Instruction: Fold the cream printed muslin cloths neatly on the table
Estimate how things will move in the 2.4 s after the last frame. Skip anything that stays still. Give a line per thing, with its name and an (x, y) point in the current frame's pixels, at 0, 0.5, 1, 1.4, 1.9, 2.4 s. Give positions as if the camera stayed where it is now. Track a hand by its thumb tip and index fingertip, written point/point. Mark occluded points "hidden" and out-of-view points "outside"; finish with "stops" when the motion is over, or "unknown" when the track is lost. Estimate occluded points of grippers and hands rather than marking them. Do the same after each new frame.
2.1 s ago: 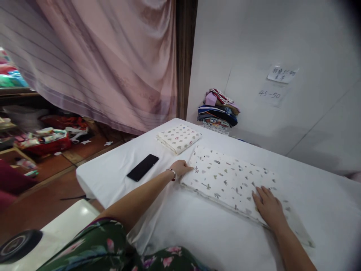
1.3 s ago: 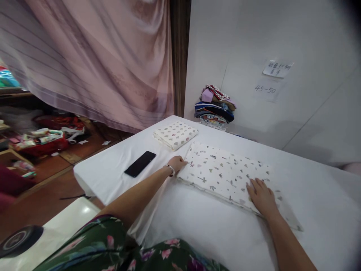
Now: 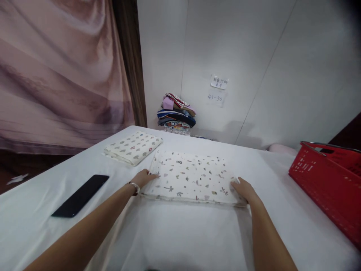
left hand: (158, 176)/(151, 177) (154, 176)/(148, 174) (151, 185)/(146, 180) (149, 190)/(146, 181) (154, 197)/(157, 191) (159, 197)/(162, 196)
right hand: (233, 182)/(236, 177) (235, 182)/(238, 179) (240, 190)/(241, 186) (240, 194)/(243, 190) (212, 203)/(210, 199) (209, 199)/(207, 199)

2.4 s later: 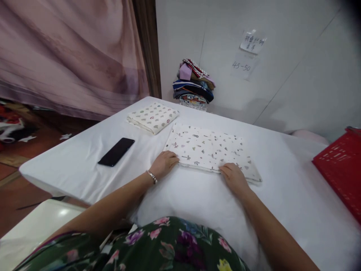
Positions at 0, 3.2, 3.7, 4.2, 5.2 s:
left hand: (178, 161)/(180, 161) (175, 127)/(172, 129) (174, 128)/(171, 131) (173, 130)/(170, 130) (183, 135)/(179, 129)

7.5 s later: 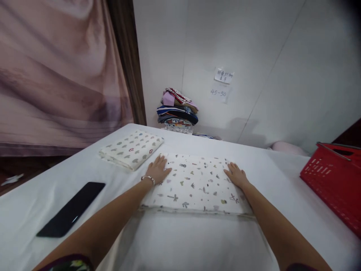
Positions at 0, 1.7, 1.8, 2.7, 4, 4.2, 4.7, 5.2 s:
cream muslin cloth with small palm tree and animal print: (195, 181) (196, 183) (196, 184) (208, 135) (202, 188) (200, 186) (201, 184) (199, 187)
left hand: (170, 169)/(167, 160) (167, 156)/(168, 153) unknown
right hand: (225, 171)/(228, 165) (227, 164)/(227, 161) (229, 165)/(227, 161) (259, 147)/(256, 145) (238, 228)/(229, 217) (215, 221)/(209, 205) (204, 226)/(199, 207) (212, 196)/(209, 182)

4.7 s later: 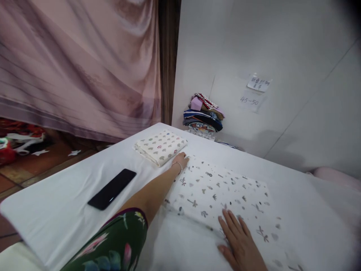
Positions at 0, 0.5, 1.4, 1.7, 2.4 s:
cream muslin cloth with small palm tree and animal print: (223, 196) (220, 198) (215, 195) (218, 197) (216, 201)
left hand: (188, 158)/(186, 156) (194, 159)/(195, 153) (193, 158)/(194, 157) (193, 159)/(194, 160) (193, 156)/(193, 154)
right hand: (223, 243)/(219, 219) (236, 212)/(232, 195) (249, 188)/(249, 182) (261, 182)/(264, 178) (260, 184)/(260, 182)

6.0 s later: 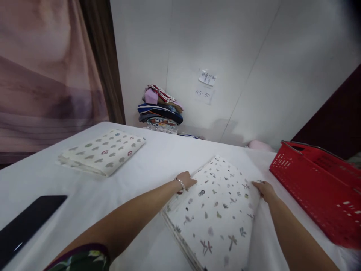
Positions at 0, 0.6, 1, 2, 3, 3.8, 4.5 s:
cream muslin cloth with small palm tree and animal print: (217, 205) (192, 191) (169, 184) (204, 198) (200, 197) (200, 199) (204, 197)
left hand: (197, 182)/(191, 180) (167, 175)/(163, 175) (143, 176)/(135, 179) (176, 219)/(171, 217) (178, 215)/(179, 212) (183, 226)/(189, 222) (166, 188)/(164, 180)

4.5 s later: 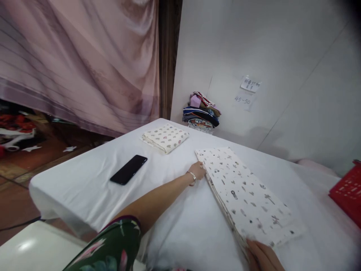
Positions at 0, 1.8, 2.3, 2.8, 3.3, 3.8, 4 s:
cream muslin cloth with small palm tree and animal print: (240, 188) (240, 190) (237, 187) (234, 184) (230, 184) stops
left hand: (206, 172)/(204, 166) (199, 152)/(197, 149) unknown

